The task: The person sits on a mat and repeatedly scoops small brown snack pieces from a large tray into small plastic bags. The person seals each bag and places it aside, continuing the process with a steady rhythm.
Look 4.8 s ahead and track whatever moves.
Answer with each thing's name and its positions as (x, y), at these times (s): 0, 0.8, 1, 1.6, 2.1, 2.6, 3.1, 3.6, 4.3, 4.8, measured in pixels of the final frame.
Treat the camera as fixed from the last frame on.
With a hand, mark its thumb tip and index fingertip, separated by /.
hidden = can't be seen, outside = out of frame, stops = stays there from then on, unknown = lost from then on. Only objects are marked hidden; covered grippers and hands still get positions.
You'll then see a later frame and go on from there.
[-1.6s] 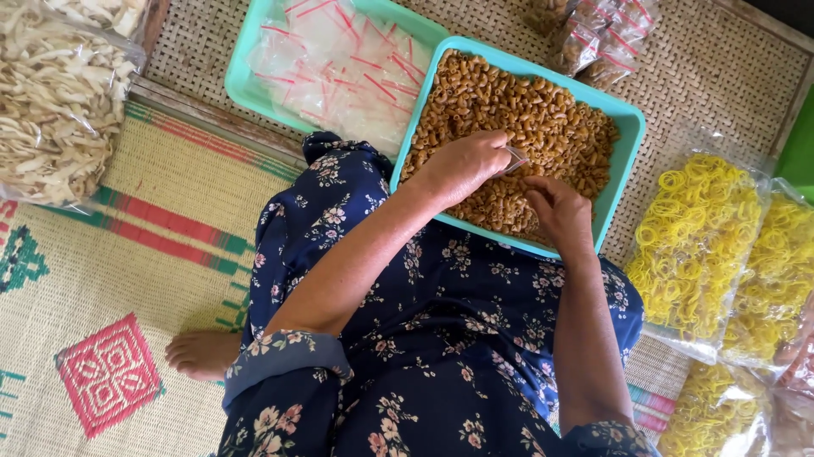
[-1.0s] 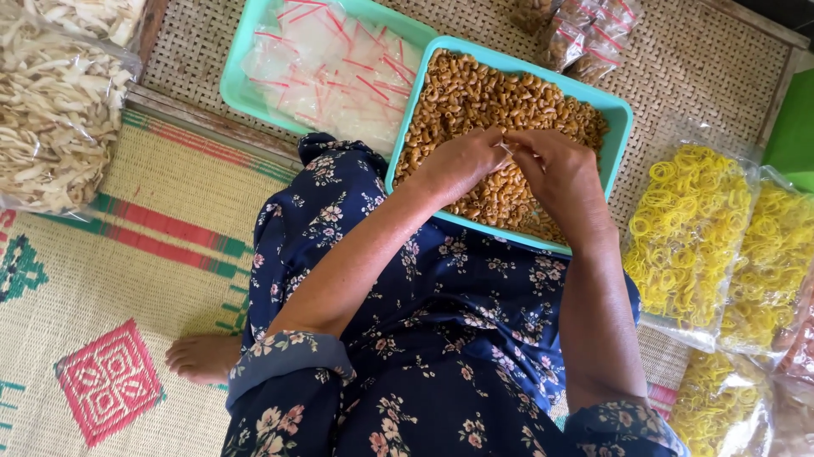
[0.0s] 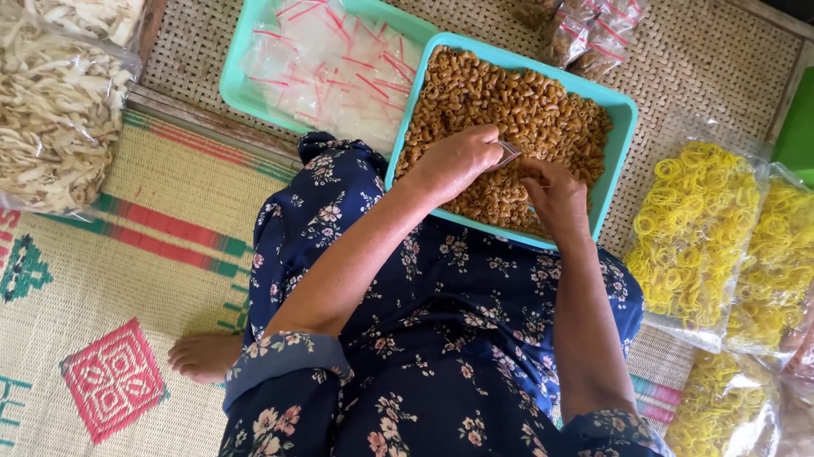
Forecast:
right hand: (524, 181)/(526, 160) (540, 187)/(551, 159) (529, 215)/(547, 181) (524, 186)/(523, 171) (521, 156)/(511, 142) (521, 216)/(537, 182) (518, 187)/(520, 180) (511, 156)/(509, 146) (522, 182)/(532, 153) (535, 162)/(533, 150)

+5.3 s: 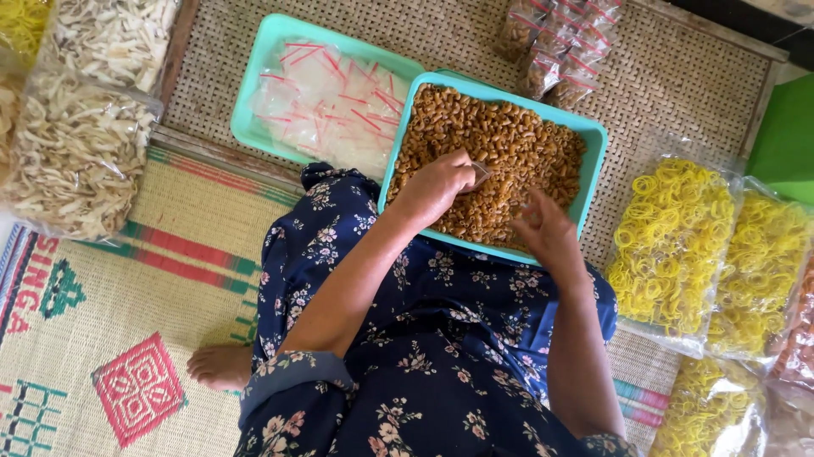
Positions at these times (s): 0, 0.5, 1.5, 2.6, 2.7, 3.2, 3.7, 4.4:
left hand: (463, 185)/(464, 191) (462, 188)/(462, 197) (464, 186)/(462, 197) (470, 192)/(475, 204) (469, 191)/(475, 202) (464, 193)/(465, 204) stops
right hand: (509, 224)/(526, 194) (490, 213)/(499, 188) (521, 180)/(530, 153) (499, 177)/(498, 167) (489, 178)/(486, 165) (502, 234)/(514, 204) (493, 211)/(499, 202) (501, 197)/(501, 193)

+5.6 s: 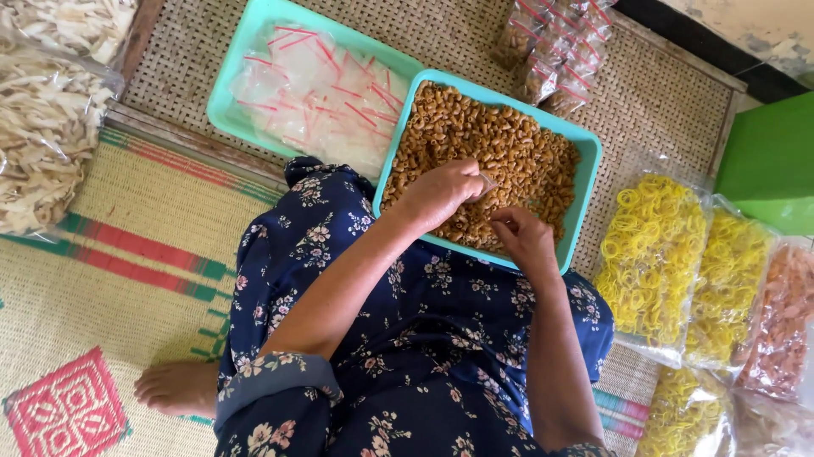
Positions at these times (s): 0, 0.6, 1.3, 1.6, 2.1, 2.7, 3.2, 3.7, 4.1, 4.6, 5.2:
left hand: (467, 191)/(460, 206) (465, 186)/(464, 199) (464, 183)/(468, 195) (465, 184)/(473, 193) stops
right hand: (488, 226)/(488, 218) (519, 196)/(524, 175) (501, 200)/(503, 186) (518, 189)/(519, 176) (507, 238)/(521, 211) (490, 201)/(497, 182) (511, 192)/(509, 184) (505, 231)/(513, 209) (489, 209)/(491, 197) (503, 185)/(507, 169) (490, 221)/(508, 189)

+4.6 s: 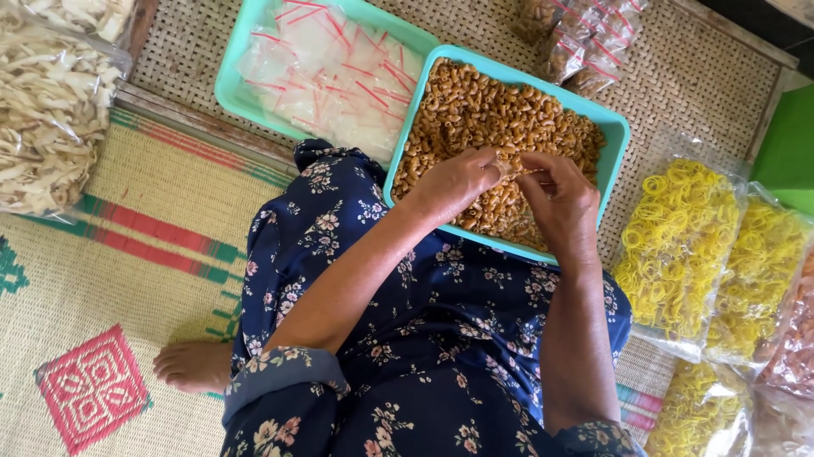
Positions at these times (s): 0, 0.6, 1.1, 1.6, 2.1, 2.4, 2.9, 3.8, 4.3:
small clear zip bag with red strip: (505, 169) (500, 169) (499, 166) (499, 167) (501, 168) (504, 170) (508, 173) (524, 159) (524, 158)
left hand: (484, 173)/(489, 180) (485, 176)/(488, 178) (481, 174)/(485, 179) (478, 173)/(484, 180) (480, 173)/(483, 178) (486, 174)/(489, 181) (495, 177)/(498, 185) (520, 152)/(523, 134) (518, 142)/(519, 138)
right hand: (520, 174)/(524, 157) (505, 209)/(525, 176) (528, 183)/(530, 170) (530, 208)/(544, 180) (509, 196)/(511, 188) (529, 176)/(533, 169) (508, 186)/(513, 169) (532, 149)/(539, 143) (530, 150)/(532, 139)

